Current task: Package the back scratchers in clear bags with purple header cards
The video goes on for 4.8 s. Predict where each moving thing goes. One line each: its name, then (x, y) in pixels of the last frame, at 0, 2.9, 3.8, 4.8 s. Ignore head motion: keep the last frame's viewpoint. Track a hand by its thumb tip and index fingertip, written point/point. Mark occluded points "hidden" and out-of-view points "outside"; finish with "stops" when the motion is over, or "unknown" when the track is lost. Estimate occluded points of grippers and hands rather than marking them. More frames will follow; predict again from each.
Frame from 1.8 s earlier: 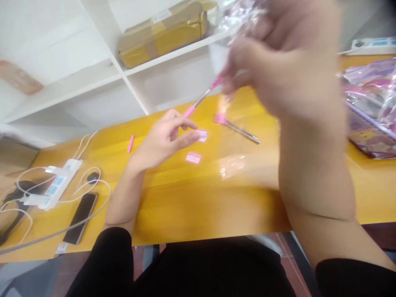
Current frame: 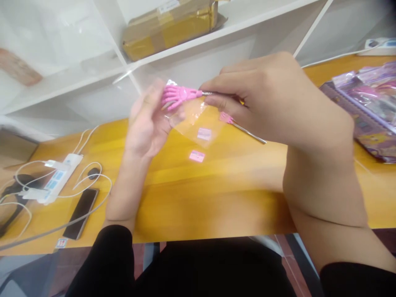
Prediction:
pink back scratcher with pink handle: (209, 93) (231, 89) (183, 92) (146, 86)
clear plastic bag: (170, 107) (144, 96) (134, 80) (118, 77)
left hand: (157, 72)/(165, 92) (166, 80)/(162, 88) (146, 75)/(151, 80) (133, 62)/(146, 75)
right hand: (205, 98)/(206, 109) (204, 99)/(173, 91) (194, 100)/(214, 102) (212, 103)/(213, 117)

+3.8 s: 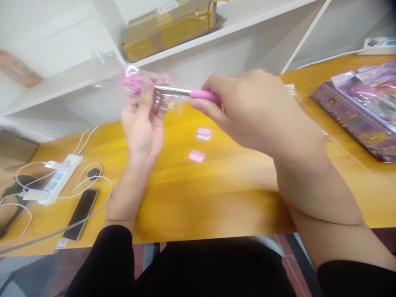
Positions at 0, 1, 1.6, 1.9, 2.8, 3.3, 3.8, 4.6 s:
pink back scratcher with pink handle: (183, 92) (146, 86) (140, 80) (139, 77) (174, 86) (186, 80) (166, 61) (158, 130)
clear plastic bag: (133, 81) (117, 78) (128, 68) (128, 64) (168, 77) (181, 71) (155, 47) (145, 112)
left hand: (145, 76)/(150, 80) (132, 63)/(145, 75) (189, 94)/(191, 107) (186, 92)/(185, 99) (197, 96)/(188, 119) (205, 103)/(195, 120) (206, 112)/(193, 112) (89, 45)/(133, 78)
right hand: (194, 100)/(214, 102) (211, 103)/(213, 117) (186, 109)/(205, 113) (191, 135)/(188, 95) (195, 106)/(191, 111) (200, 106)/(198, 105) (192, 95)/(189, 76) (196, 157)/(177, 149)

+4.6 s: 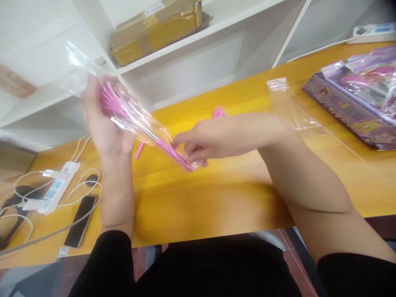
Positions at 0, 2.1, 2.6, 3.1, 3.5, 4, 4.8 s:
pink back scratcher with pink handle: (148, 134) (178, 146) (177, 150) (174, 153) (177, 153) (191, 148) (190, 149)
clear plastic bag: (133, 117) (174, 130) (175, 133) (173, 148) (173, 141) (188, 139) (186, 141)
left hand: (72, 56)/(119, 84) (172, 103)/(169, 117) (171, 103)/(170, 123) (167, 101)/(164, 129) (166, 102)/(163, 124) (181, 129)/(179, 112) (173, 107)/(163, 106)
right hand: (188, 158)/(169, 151) (183, 161)/(188, 154) unknown

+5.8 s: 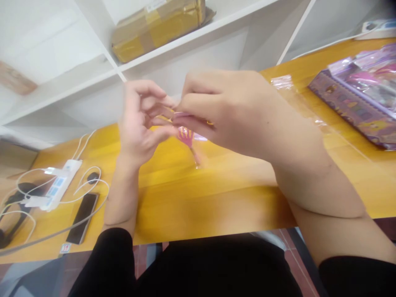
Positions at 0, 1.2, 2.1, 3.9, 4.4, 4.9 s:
pink back scratcher with pink handle: (191, 148) (196, 152) (199, 154) (194, 146) (187, 153) (187, 152)
clear plastic bag: (187, 137) (188, 139) (189, 146) (186, 131) (179, 137) (179, 136)
purple header card: hidden (179, 91) (178, 117) (174, 108) (171, 121) (172, 121)
left hand: (176, 144)/(160, 98) (166, 106)/(174, 114) (166, 104)/(181, 122) (139, 98)/(168, 109) (130, 93)/(173, 99) (154, 93)/(175, 96)

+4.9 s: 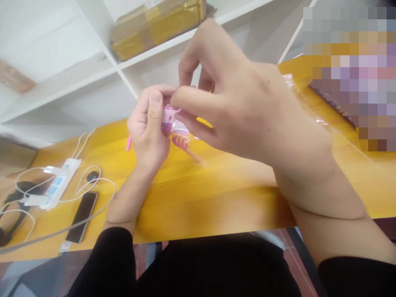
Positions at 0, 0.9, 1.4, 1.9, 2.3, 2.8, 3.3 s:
pink back scratcher with pink handle: (187, 151) (190, 144) (194, 142) (193, 142) (195, 142) (195, 139) (185, 118)
clear plastic bag: (180, 134) (184, 130) (186, 126) (189, 128) (190, 128) (189, 128) (171, 106)
purple header card: (173, 120) (178, 112) (174, 110) (183, 106) (184, 108) (180, 112) (145, 82)
left hand: (155, 91)/(176, 94) (153, 90)/(175, 102) (183, 118)/(189, 110) unknown
right hand: (176, 99)/(181, 105) (191, 107)/(179, 100) (196, 96)/(184, 99) (192, 100)/(187, 96) (198, 96)/(195, 100) (209, 109)/(206, 115) (188, 125)/(193, 109)

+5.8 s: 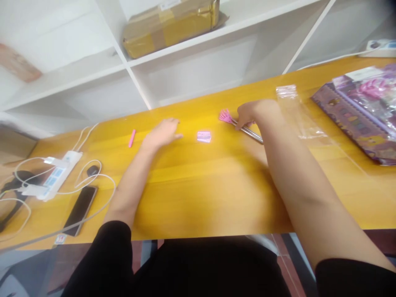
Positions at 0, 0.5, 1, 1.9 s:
pink claw on bare metal rod: (241, 127) (241, 128) (242, 115) (244, 51)
pink handle sleeve: hidden (143, 144) (151, 138) (185, 111)
left hand: (179, 135)/(177, 126) (151, 145)/(145, 145) (160, 135)/(158, 139) (188, 112)/(185, 106)

